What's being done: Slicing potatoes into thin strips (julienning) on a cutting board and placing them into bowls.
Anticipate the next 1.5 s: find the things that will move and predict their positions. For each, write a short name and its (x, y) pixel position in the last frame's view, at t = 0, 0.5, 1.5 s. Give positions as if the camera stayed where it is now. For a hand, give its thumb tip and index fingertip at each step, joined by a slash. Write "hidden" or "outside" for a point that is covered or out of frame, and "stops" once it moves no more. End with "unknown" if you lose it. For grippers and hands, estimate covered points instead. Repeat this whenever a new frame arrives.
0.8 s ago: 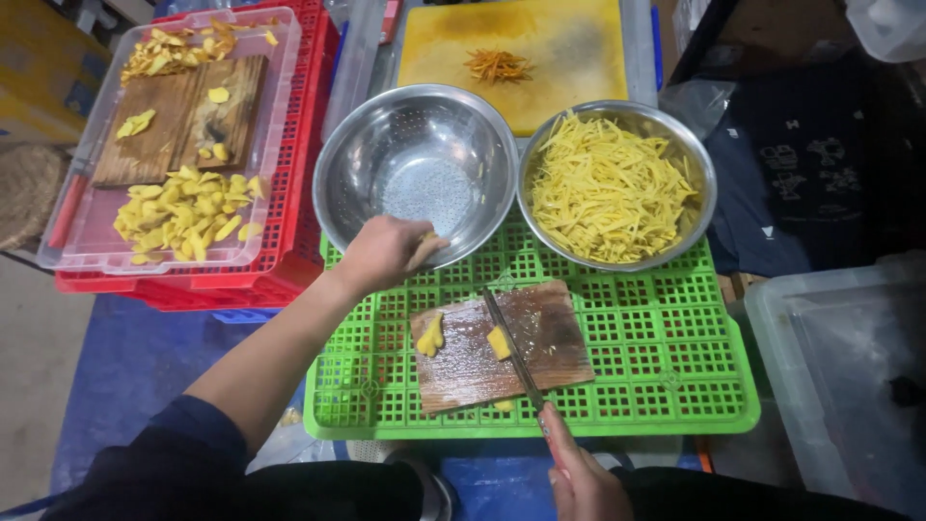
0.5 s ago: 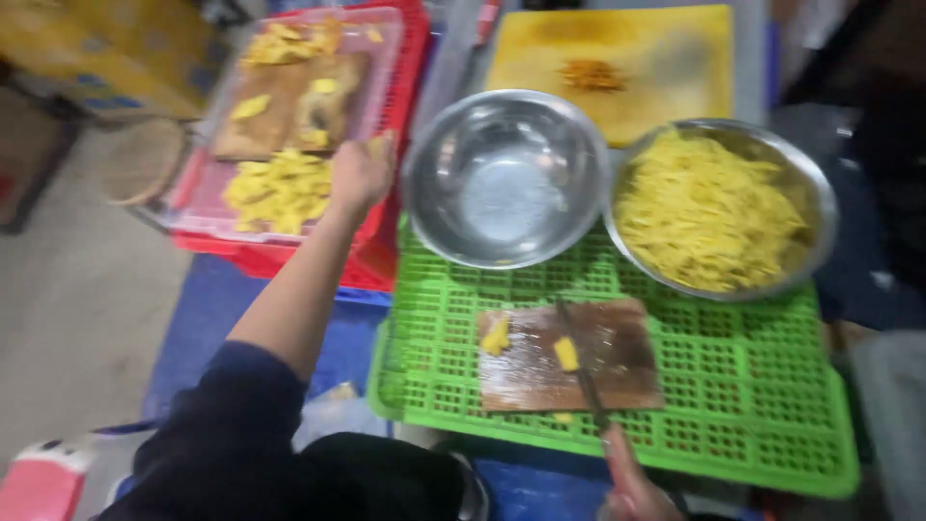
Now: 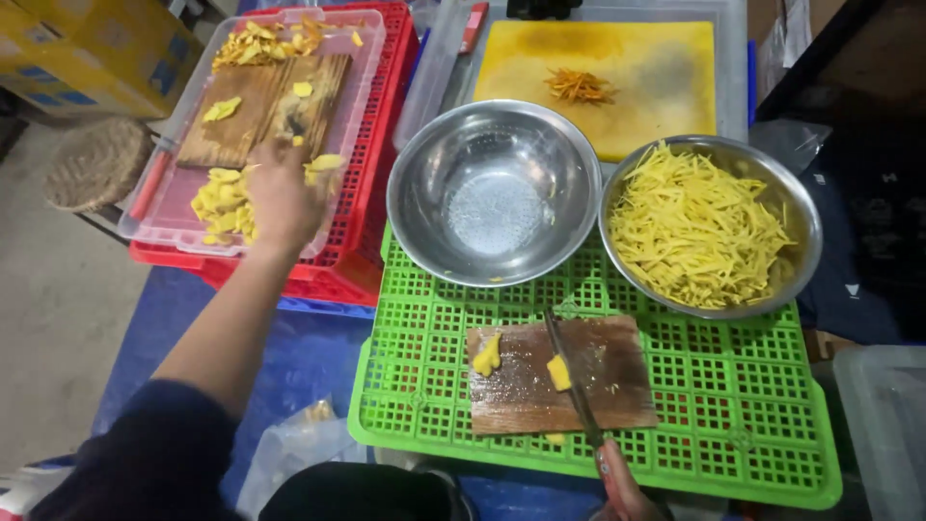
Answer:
empty steel colander bowl: (493, 192) (493, 192) (454, 208)
left hand: (337, 175)/(319, 160) (435, 212)/(399, 197) (393, 251)/(362, 234)
right hand: (602, 501)/(609, 446) (608, 517)/(605, 444) outside/(606, 445)

